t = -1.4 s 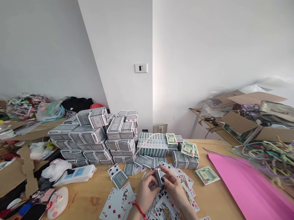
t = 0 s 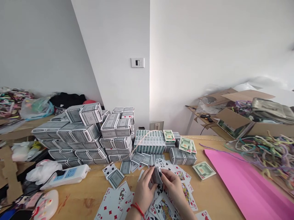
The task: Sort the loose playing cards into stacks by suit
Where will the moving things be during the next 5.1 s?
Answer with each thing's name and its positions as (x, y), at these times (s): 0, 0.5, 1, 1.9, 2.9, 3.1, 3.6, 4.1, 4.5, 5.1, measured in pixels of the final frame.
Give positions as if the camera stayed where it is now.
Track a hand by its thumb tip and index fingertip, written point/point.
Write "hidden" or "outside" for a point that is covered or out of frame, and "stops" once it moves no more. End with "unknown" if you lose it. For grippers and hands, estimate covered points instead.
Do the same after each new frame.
folded blue-backed playing cards: (157, 175) (156, 175) (156, 176) (154, 172) (143, 167) (143, 169) (140, 170) stops
two and three of clubs cards: hidden hidden hidden (169, 170) (169, 171) (168, 171) (162, 172) (154, 179) (153, 186) (154, 178)
left hand: (153, 186)/(154, 167) (153, 185)/(155, 168) (152, 186)/(155, 169) (152, 178)/(150, 173) (141, 170)/(145, 177) (141, 170)/(145, 176) (151, 176)/(152, 177) (148, 172)/(147, 181) (150, 175)/(148, 186) (150, 174)/(150, 169)
right hand: (160, 174)/(157, 172) (161, 173)/(158, 176) (160, 175)/(158, 179) (158, 176)/(158, 181) (167, 173)/(174, 166) (166, 174)/(173, 165) (164, 173)/(166, 171) (160, 177)/(159, 175) (155, 184)/(158, 188) (158, 177)/(161, 185)

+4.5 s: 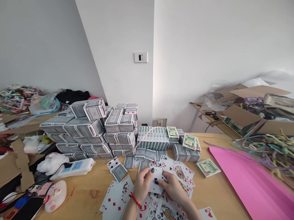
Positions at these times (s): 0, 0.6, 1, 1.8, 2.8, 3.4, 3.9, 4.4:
two and three of clubs cards: (156, 180) (157, 173) (155, 170) (156, 172) (158, 172) (158, 175) stops
left hand: (153, 170)/(151, 181) (153, 169)/(153, 164) (152, 169)/(150, 163) (151, 168)/(149, 175) (149, 169)/(153, 166) (153, 171)/(159, 171) (154, 171)/(157, 177) (153, 171)/(152, 181)
right hand: (158, 179)/(161, 182) (161, 172)/(163, 180) (160, 174)/(164, 180) (162, 171)/(167, 180) (163, 172)/(166, 180) (163, 173)/(164, 182) (162, 174)/(166, 183) (160, 175)/(164, 183)

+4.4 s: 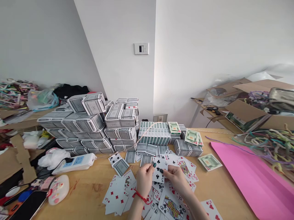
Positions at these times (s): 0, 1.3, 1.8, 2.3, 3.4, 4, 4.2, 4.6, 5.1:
two and three of clubs cards: (159, 170) (161, 169) (157, 170) (161, 171) (161, 174) (162, 175) (163, 178) (161, 180) (159, 177)
left hand: (155, 166)/(154, 175) (158, 172)/(159, 174) (151, 169)/(153, 174) (157, 170)/(160, 171) (157, 167)/(160, 166) (156, 168)/(160, 168) (156, 169)/(159, 171) (156, 171)/(160, 174) (159, 168)/(158, 169)
right hand: (162, 170)/(165, 177) (160, 170)/(165, 178) (164, 170)/(163, 173) (165, 165)/(167, 173) (166, 167)/(165, 168) (165, 168)/(165, 167) (165, 169)/(165, 169) (164, 167)/(163, 171) (163, 167)/(163, 172)

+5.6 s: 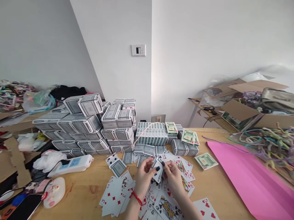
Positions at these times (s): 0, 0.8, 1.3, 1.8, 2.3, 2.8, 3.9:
two and three of clubs cards: (158, 170) (157, 169) (157, 178) (158, 171) (156, 171) (157, 172) (157, 174)
left hand: (156, 167)/(153, 161) (154, 165)/(153, 169) (155, 168)/(156, 171) (152, 165)/(156, 165) (152, 167)/(154, 166) (151, 167)/(153, 160) (152, 169)/(156, 170)
right hand: (164, 163)/(164, 168) (164, 163)/(163, 167) (159, 168)/(160, 174) (163, 164)/(162, 170) (162, 166)/(161, 168) (161, 167)/(161, 167) (161, 165)/(158, 170)

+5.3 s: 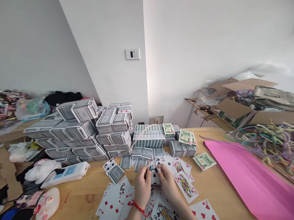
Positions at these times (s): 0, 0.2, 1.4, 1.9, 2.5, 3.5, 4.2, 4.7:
two and three of clubs cards: (155, 175) (155, 175) (152, 185) (152, 180) (154, 175) (155, 175) (156, 175) (156, 172)
left hand: (151, 170)/(152, 172) (151, 170)/(153, 174) (151, 170)/(152, 177) (151, 171)/(152, 171) (152, 172)/(156, 167) (151, 170)/(153, 166) (147, 168)/(146, 169) (154, 176)/(156, 168)
right hand: (157, 169)/(155, 170) (157, 169)/(155, 171) (156, 178)/(156, 179) (156, 171)/(157, 174) (156, 173)/(154, 163) (159, 168)/(156, 170) (159, 167)/(152, 173) (161, 167)/(159, 170)

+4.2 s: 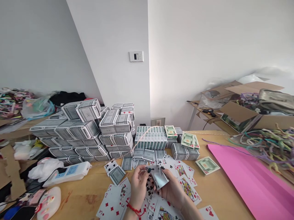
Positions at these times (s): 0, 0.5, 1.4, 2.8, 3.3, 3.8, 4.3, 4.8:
left hand: (149, 170)/(148, 171) (156, 179)/(158, 171) (155, 183)/(154, 167) (152, 183)/(154, 166) (151, 182)/(155, 166) (151, 182)/(156, 165) (155, 182)/(158, 167) (159, 184)/(156, 167)
right hand: (161, 169)/(154, 175) (163, 169)/(161, 172) (161, 170)/(159, 164) (160, 172)/(160, 164) (158, 173)/(158, 164) (157, 175)/(157, 165) (160, 175)/(157, 168) (160, 178)/(155, 172)

